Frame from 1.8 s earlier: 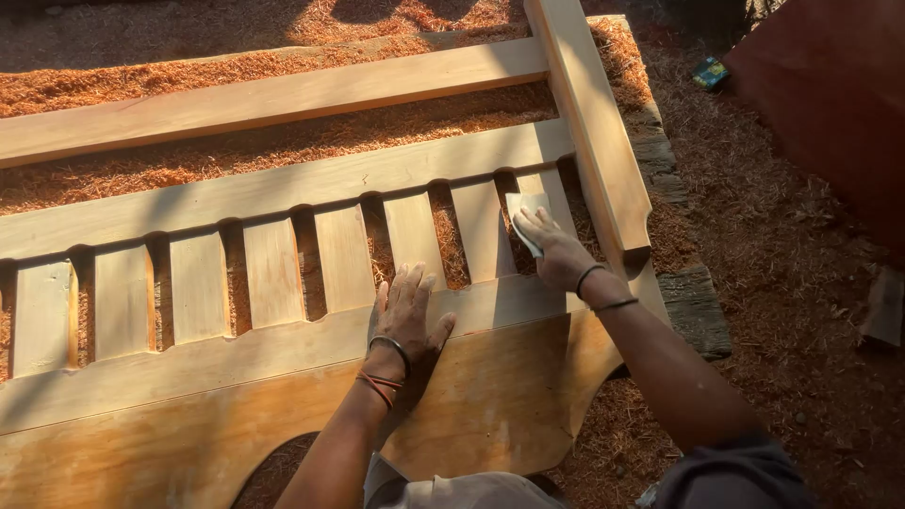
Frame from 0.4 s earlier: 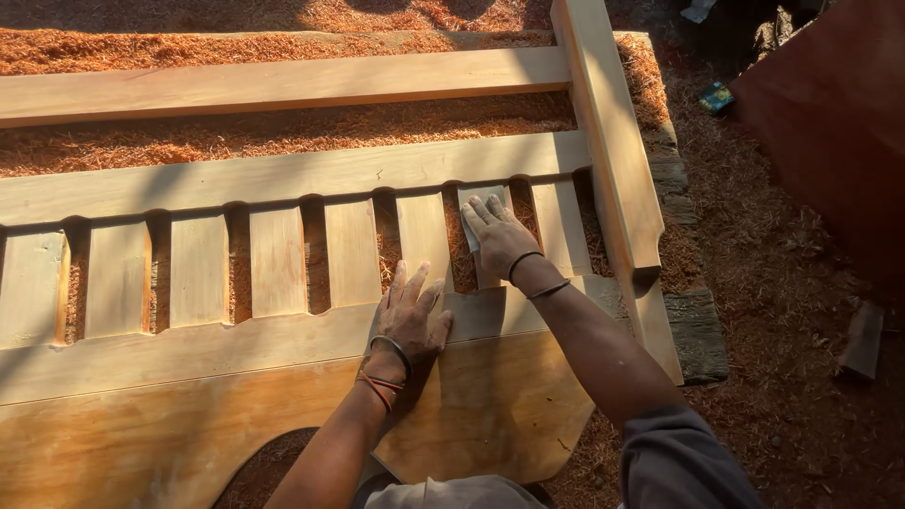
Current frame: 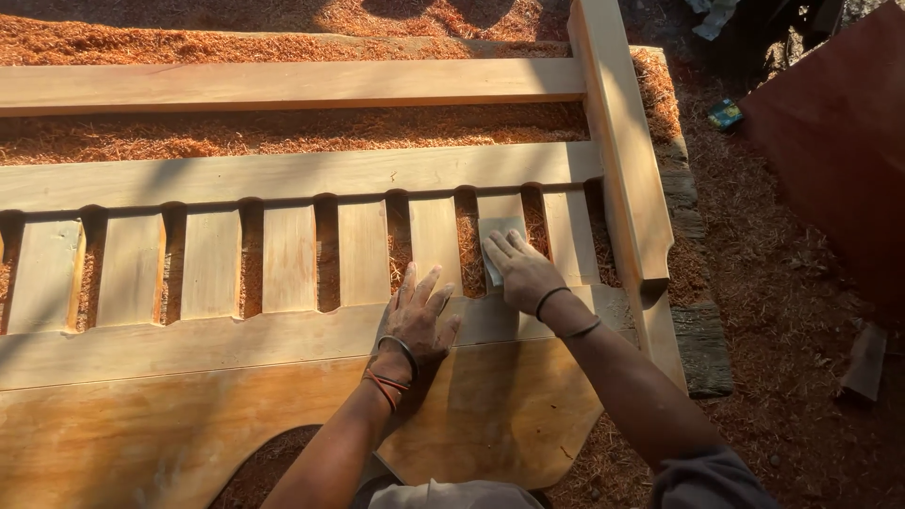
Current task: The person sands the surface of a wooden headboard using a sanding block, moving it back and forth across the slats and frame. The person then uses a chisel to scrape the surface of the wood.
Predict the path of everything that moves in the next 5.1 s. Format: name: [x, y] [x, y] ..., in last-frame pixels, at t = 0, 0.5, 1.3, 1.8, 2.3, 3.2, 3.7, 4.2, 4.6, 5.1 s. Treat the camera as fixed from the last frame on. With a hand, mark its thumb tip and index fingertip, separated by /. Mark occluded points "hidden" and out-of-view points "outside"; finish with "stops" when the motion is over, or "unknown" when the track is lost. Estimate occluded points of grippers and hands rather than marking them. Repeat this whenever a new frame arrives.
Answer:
folded pale gray sandpaper: [503, 249] [509, 255] [509, 225] [512, 295] [512, 290] [501, 237] [482, 215] [429, 246] [435, 289] [443, 297]
left hand: [455, 321]/[450, 288] [455, 319]/[451, 287] [482, 230]/[490, 207] [482, 307]/[489, 273] [481, 299]/[490, 265] [472, 282]/[486, 211] [455, 225]/[465, 198] [402, 255]/[418, 226] [410, 299]/[422, 269] [417, 303]/[428, 277]
right hand: [508, 273]/[488, 236] [521, 280]/[496, 244] [519, 271]/[505, 213] [525, 298]/[503, 275] [523, 289]/[500, 269] [513, 242]/[494, 215] [491, 229]/[475, 199] [449, 255]/[420, 219] [453, 289]/[431, 267] [455, 295]/[437, 271]

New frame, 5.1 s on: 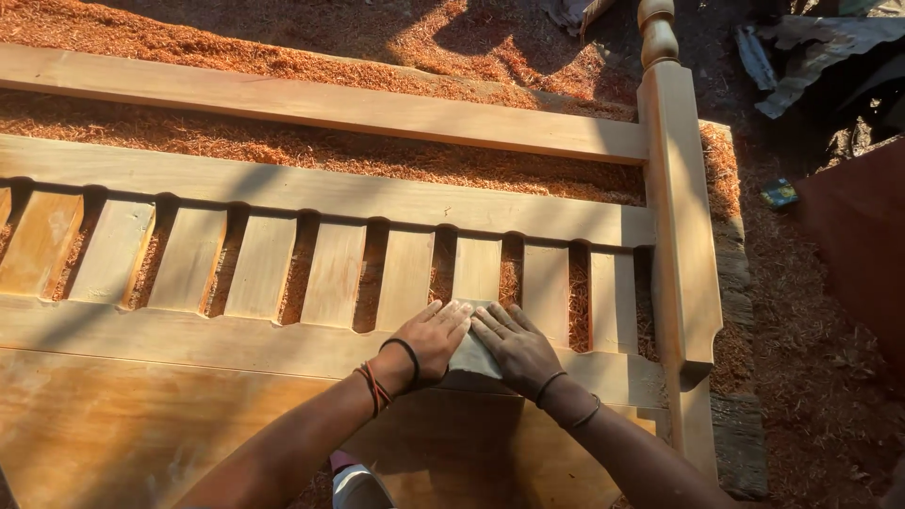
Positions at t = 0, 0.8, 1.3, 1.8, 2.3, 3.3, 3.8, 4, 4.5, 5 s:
folded pale gray sandpaper: [475, 342] [486, 274] [479, 267] [474, 269] [404, 318] [413, 335] [414, 338] [420, 267] [407, 281] [410, 292]
left hand: [449, 344]/[464, 318] [462, 272]/[481, 253] [452, 272]/[475, 247] [450, 269]/[469, 244] [375, 321]/[396, 294] [386, 337]/[400, 309] [388, 334]/[403, 309] [397, 269]/[412, 248] [381, 287]/[396, 263] [382, 294]/[397, 268]
right hand: [488, 342]/[474, 315] [496, 283]/[486, 255] [490, 276]/[479, 245] [486, 279]/[473, 248] [417, 319]/[402, 291] [428, 331]/[409, 307] [431, 337]/[416, 313] [432, 265]/[419, 241] [421, 281]/[404, 258] [427, 295]/[408, 265]

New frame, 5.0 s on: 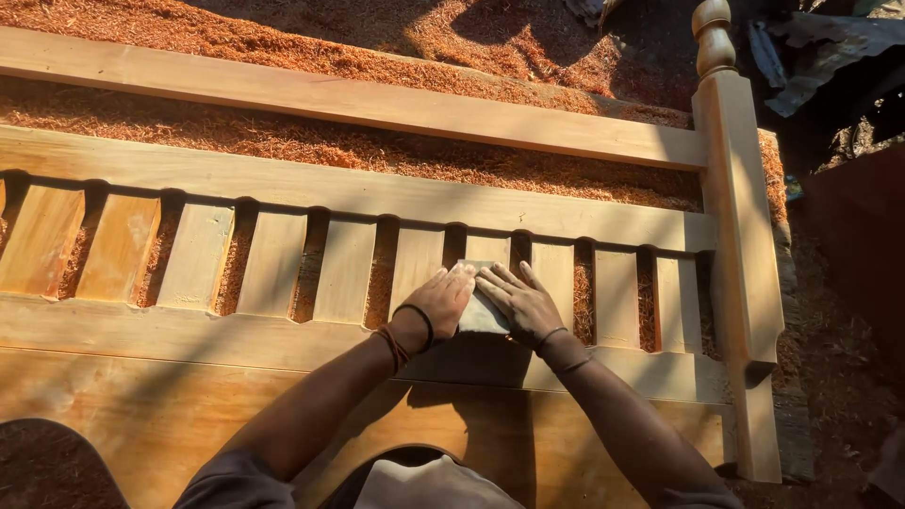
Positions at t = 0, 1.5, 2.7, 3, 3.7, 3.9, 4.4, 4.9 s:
folded pale gray sandpaper: [482, 301] [490, 301] [507, 281] [441, 324] [445, 325] [447, 258] [438, 265] [437, 269]
left hand: [457, 304]/[469, 278] [467, 297]/[486, 277] [486, 279]/[499, 259] [414, 326]/[435, 297] [424, 328]/[433, 303] [425, 261]/[440, 237] [417, 271]/[430, 246] [417, 271]/[426, 247]
right hand: [497, 303]/[477, 274] [506, 304]/[491, 275] [517, 290]/[505, 263] [459, 327]/[442, 299] [461, 329]/[442, 299] [457, 261]/[446, 230] [450, 269]/[434, 245] [445, 274]/[430, 249]

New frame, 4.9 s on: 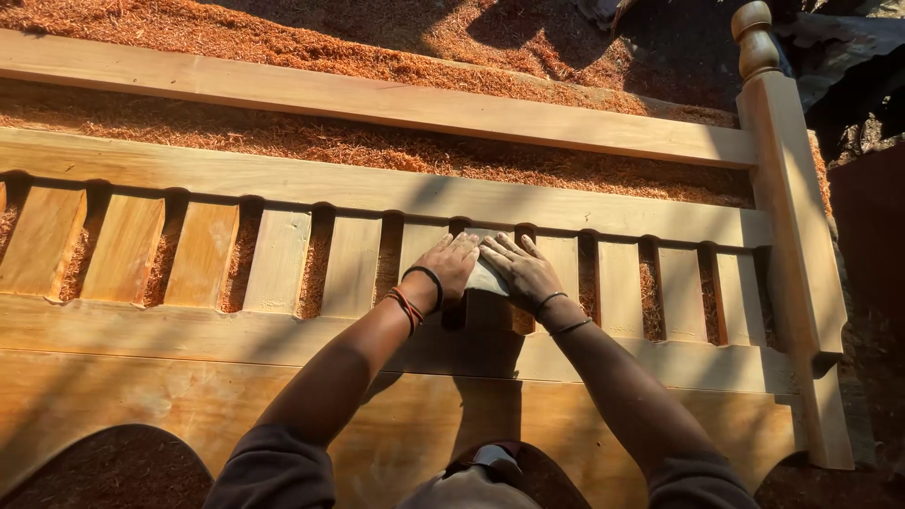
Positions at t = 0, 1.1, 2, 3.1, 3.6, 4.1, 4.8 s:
folded pale gray sandpaper: [486, 267] [498, 263] [490, 308] [425, 318] [433, 285] [441, 263] [436, 334]
left hand: [466, 270]/[473, 246] [476, 262]/[487, 247] [475, 304]/[481, 288] [402, 318]/[419, 297] [409, 285]/[427, 262] [421, 267]/[436, 247] [413, 332]/[428, 307]
right hand: [496, 272]/[481, 248] [510, 269]/[495, 241] [504, 310]/[489, 284] [444, 316]/[427, 290] [442, 287]/[432, 259] [450, 272]/[439, 240] [454, 327]/[436, 303]

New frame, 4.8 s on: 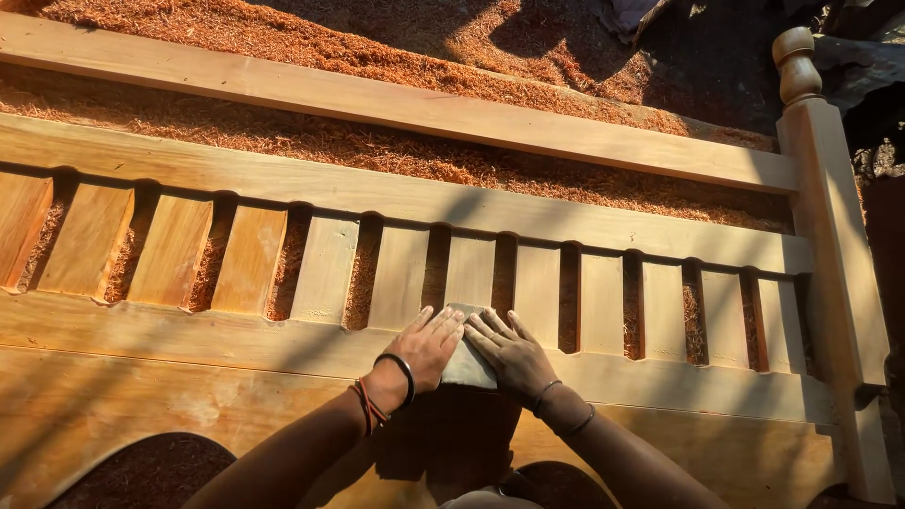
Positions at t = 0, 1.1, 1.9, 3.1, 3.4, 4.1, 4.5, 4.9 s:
folded pale gray sandpaper: [468, 349] [463, 359] [466, 286] [475, 274] [474, 319] [468, 267] [424, 339] [429, 277]
left hand: [445, 346]/[460, 321] [441, 353]/[456, 329] [438, 297]/[454, 268] [447, 279]/[466, 257] [446, 318]/[467, 294] [440, 268]/[463, 248] [397, 342]/[418, 318] [405, 284]/[421, 254]
right hand: [487, 343]/[469, 317] [482, 358]/[463, 333] [476, 291]/[462, 264] [486, 282]/[475, 252] [489, 326]/[472, 292] [490, 272]/[477, 251] [446, 344]/[430, 318] [444, 278]/[427, 253]

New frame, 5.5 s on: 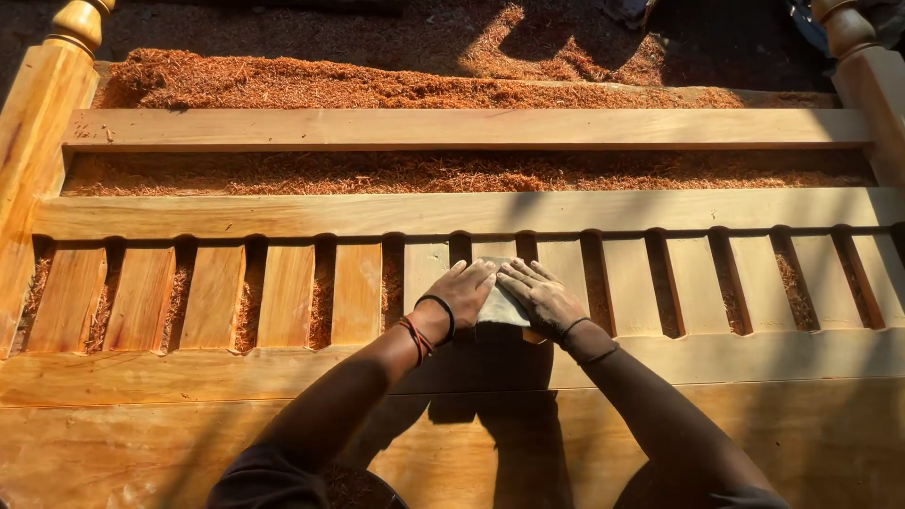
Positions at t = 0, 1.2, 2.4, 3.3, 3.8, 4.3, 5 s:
folded pale gray sandpaper: [501, 296] [496, 333] [495, 343] [488, 314] [490, 295] [491, 271] [497, 311]
left hand: [480, 302]/[492, 275] [470, 335]/[486, 306] [472, 346]/[483, 320] [462, 318]/[476, 292] [463, 305]/[478, 278] [465, 275]/[480, 251] [469, 312]/[486, 288]
right hand: [518, 295]/[502, 272] [512, 327]/[497, 302] [510, 335]/[491, 312] [501, 314]/[483, 290] [499, 298]/[484, 275] [503, 272]/[487, 250] [513, 311]/[494, 287]

